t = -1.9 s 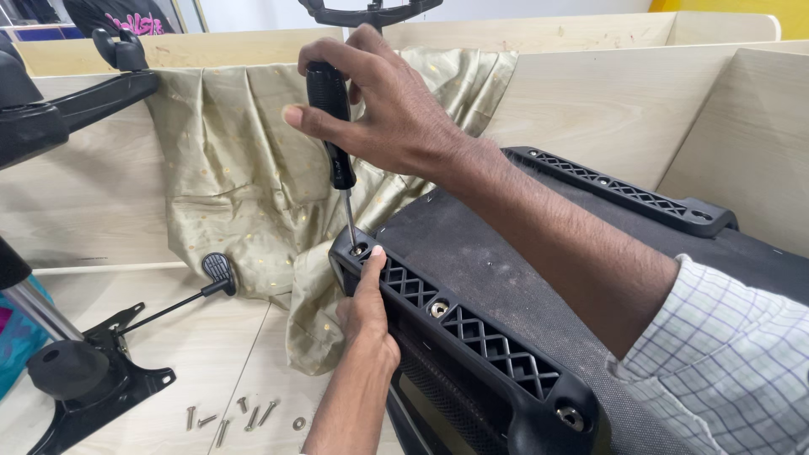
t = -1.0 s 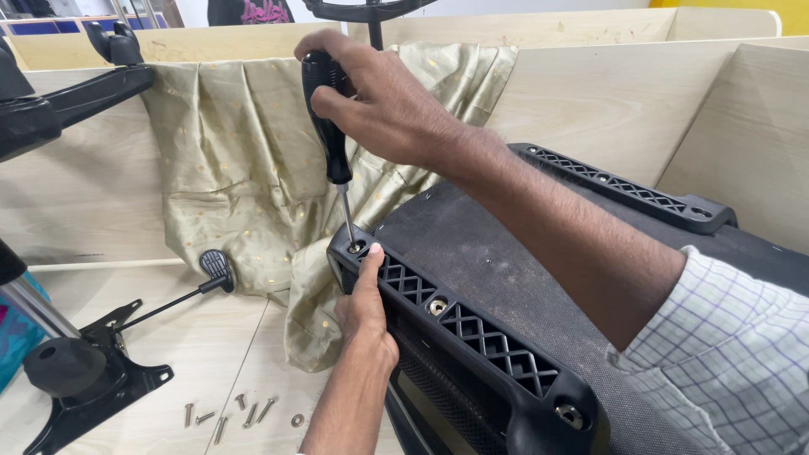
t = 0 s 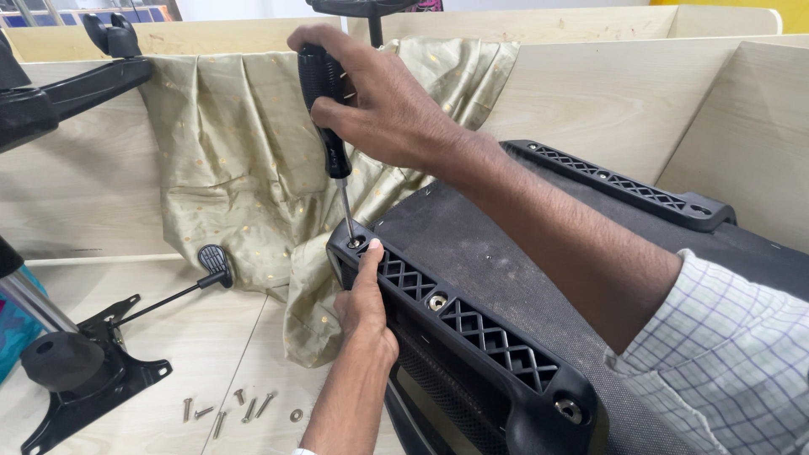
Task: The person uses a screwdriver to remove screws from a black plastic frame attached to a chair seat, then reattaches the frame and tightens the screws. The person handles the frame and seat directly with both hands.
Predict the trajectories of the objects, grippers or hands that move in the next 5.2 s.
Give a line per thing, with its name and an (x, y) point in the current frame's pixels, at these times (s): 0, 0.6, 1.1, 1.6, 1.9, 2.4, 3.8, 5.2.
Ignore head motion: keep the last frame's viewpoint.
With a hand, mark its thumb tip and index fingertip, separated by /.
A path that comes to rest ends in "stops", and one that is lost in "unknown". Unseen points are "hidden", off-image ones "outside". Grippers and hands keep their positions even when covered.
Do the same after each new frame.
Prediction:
black-handled screwdriver: (331, 140) (334, 141) (337, 139) (346, 125) (416, 155) (355, 116) (340, 136) (337, 139)
right hand: (322, 108)/(306, 48) (311, 98)/(308, 44) (325, 102)/(311, 53) (336, 93)/outside (369, 127)/(372, 58) (329, 75)/outside (322, 103)/(315, 53) (290, 120)/(313, 49)

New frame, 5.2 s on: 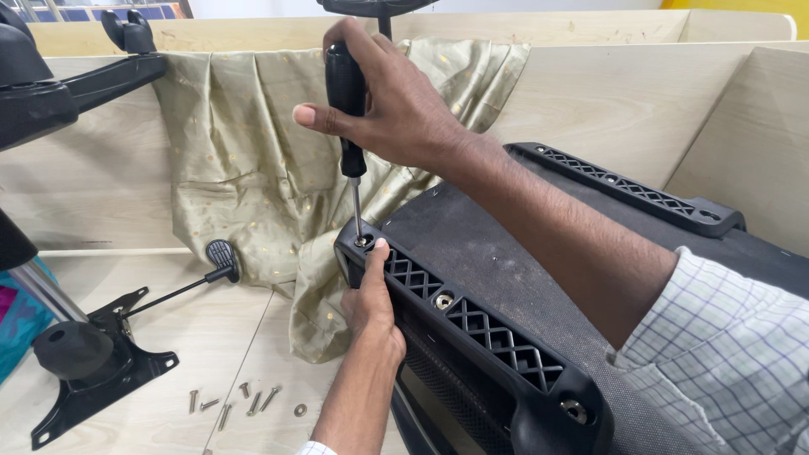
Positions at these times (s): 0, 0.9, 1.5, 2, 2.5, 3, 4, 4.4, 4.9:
black-handled screwdriver: (350, 139) (336, 147) (341, 146) (344, 145) (345, 146) (339, 145) (439, 194) (424, 254) hidden
right hand: (305, 120)/(329, 50) (303, 106)/(312, 26) (291, 108)/(298, 51) (304, 115)/(330, 57) (306, 122)/(320, 64) (303, 128)/(313, 59) (378, 146)/(392, 110) (392, 241)/(378, 217) (350, 253)/(368, 245)

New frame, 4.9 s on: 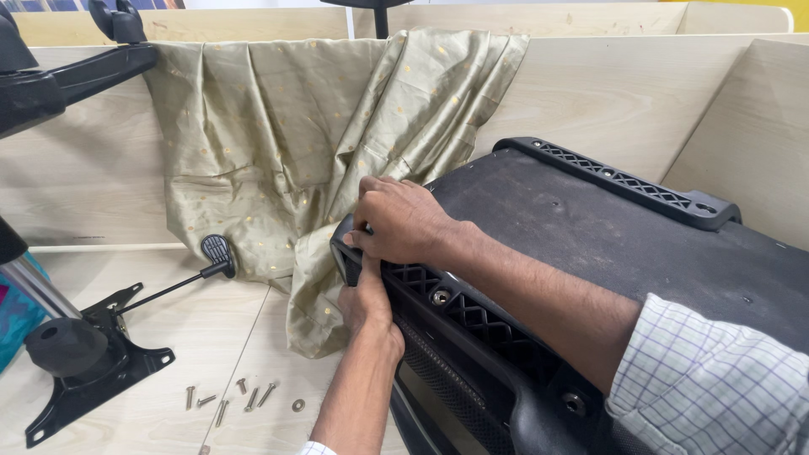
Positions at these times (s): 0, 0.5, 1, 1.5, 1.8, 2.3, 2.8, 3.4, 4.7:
black-handled screwdriver: hidden hidden hidden (407, 256) (407, 256) (407, 256) (407, 256) (401, 247) (388, 267)
black plastic loop armrest: (451, 310) (450, 311) (449, 309) (446, 307) (428, 312) (409, 316) (406, 320) (408, 316) (416, 320)
silver screw: hidden hidden hidden hidden (347, 227) (343, 253) (343, 261) (343, 261) hidden
left hand: (370, 242)/(383, 267) (368, 246)/(380, 269) (370, 247)/(377, 266) (369, 240)/(383, 272) (343, 239)/(375, 257) (319, 238)/(352, 264) (328, 247)/(368, 259) (334, 230)/(364, 251) (354, 376)/(346, 327)
right hand: (346, 245)/(365, 238) (350, 241)/(365, 236) (342, 251)/(366, 242) (315, 229)/(329, 215) (341, 242)/(353, 225) (346, 265)/(345, 248) (361, 322)/(384, 215) (408, 332)/(390, 245) (394, 326)/(410, 281)

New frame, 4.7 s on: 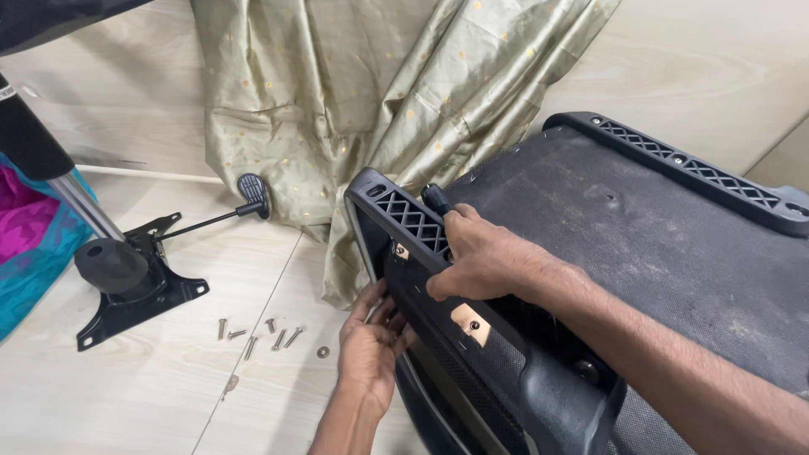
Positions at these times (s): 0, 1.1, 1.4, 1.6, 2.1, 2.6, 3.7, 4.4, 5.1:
black-handled screwdriver: (453, 225) (365, 302) (364, 295) (361, 293) (364, 288) (381, 302) (383, 311) (481, 223) (472, 237)
black plastic loop armrest: (461, 284) (463, 265) (467, 257) (466, 255) (476, 249) (482, 248) (411, 257) (444, 249) (418, 258)
left hand: (392, 331)/(387, 282) (399, 259)/(389, 277) (400, 252)/(402, 275) (394, 245)/(388, 275) (401, 262)/(383, 281) (390, 269)/(384, 287) (351, 230)/(401, 262) (358, 240)/(389, 278) (338, 248)/(398, 283)
right hand: (440, 288)/(460, 244) (331, 397)/(378, 361) (322, 373)/(370, 345) (325, 354)/(372, 335) (317, 355)/(340, 341) (538, 223)/(542, 208) (401, 254)/(385, 238) (473, 202)/(444, 239) (441, 215)/(433, 196)

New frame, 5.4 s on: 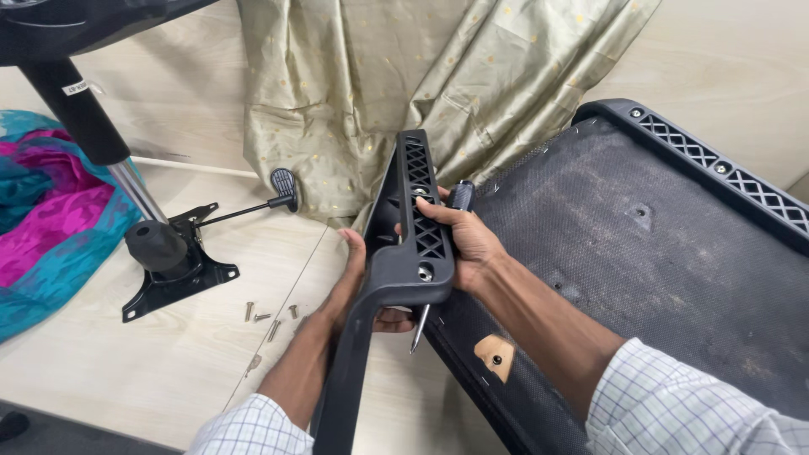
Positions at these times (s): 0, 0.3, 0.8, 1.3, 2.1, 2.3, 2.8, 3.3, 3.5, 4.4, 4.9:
black-handled screwdriver: (440, 259) (445, 241) (488, 241) (509, 358) (582, 424) (601, 447) outside outside outside outside outside
black plastic loop armrest: (402, 259) (393, 248) (390, 252) (391, 263) (362, 278) (352, 283) (366, 292) (405, 261) stops
black chair seat with attached armrest: (651, 301) (651, 301) (651, 301) (622, 299) (635, 325) (650, 344) (691, 371) (703, 378) (711, 384) (667, 355) (775, 354)
left hand: (341, 236)/(414, 273) (338, 223)/(409, 270) (354, 236)/(384, 285) (404, 294)/(396, 277) (394, 325)/(395, 314) (396, 344)/(397, 330) (424, 340)/(405, 310) (530, 277)/(481, 236) (594, 260)/(550, 205) (682, 218)/(635, 202) (651, 167)/(594, 193)
right hand: (420, 203)/(425, 190) (412, 186)/(415, 195) (437, 253)/(475, 239) (471, 398)/(445, 322) (518, 431)/(511, 418) (531, 449)/(530, 440) (577, 453)/(582, 439) (665, 454)/(660, 444) outside outside outside

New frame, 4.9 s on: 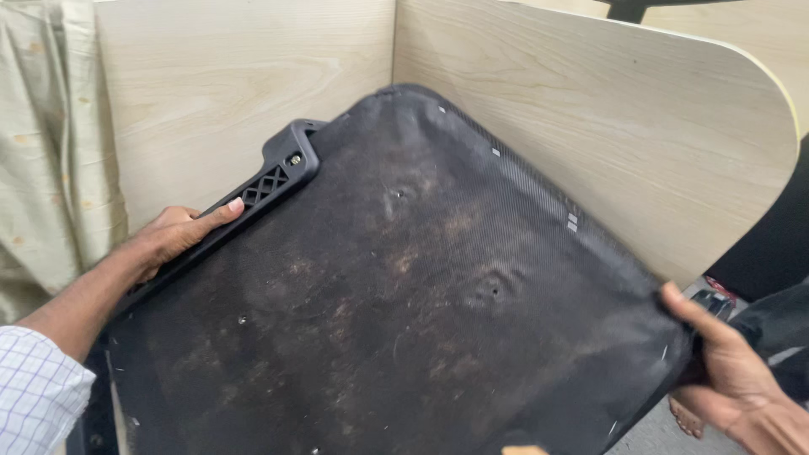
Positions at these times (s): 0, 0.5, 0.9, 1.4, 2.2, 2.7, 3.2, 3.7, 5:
black-handled screwdriver: (708, 310) (679, 173) (576, 70) (469, 66) (279, 424) outside outside outside outside
black chair seat with attached armrest: (398, 316) (378, 283) (341, 263) (314, 248) (317, 254) (298, 271) (302, 294) (322, 306) (341, 363)
left hand: (237, 210)/(220, 248) (139, 264)/(164, 308) (84, 331)/(127, 362) (68, 367)/(104, 395) (112, 346)/(155, 368) (117, 389)/(114, 369) (136, 388)/(160, 395) (137, 435)/(154, 420) (178, 437)/outside
right hand: (666, 289)/(651, 299) (643, 143)/(608, 165) (538, 38)/(538, 58) (437, 7)/(457, 37) (310, 352)/(321, 385) outside outside outside outside/(330, 365)

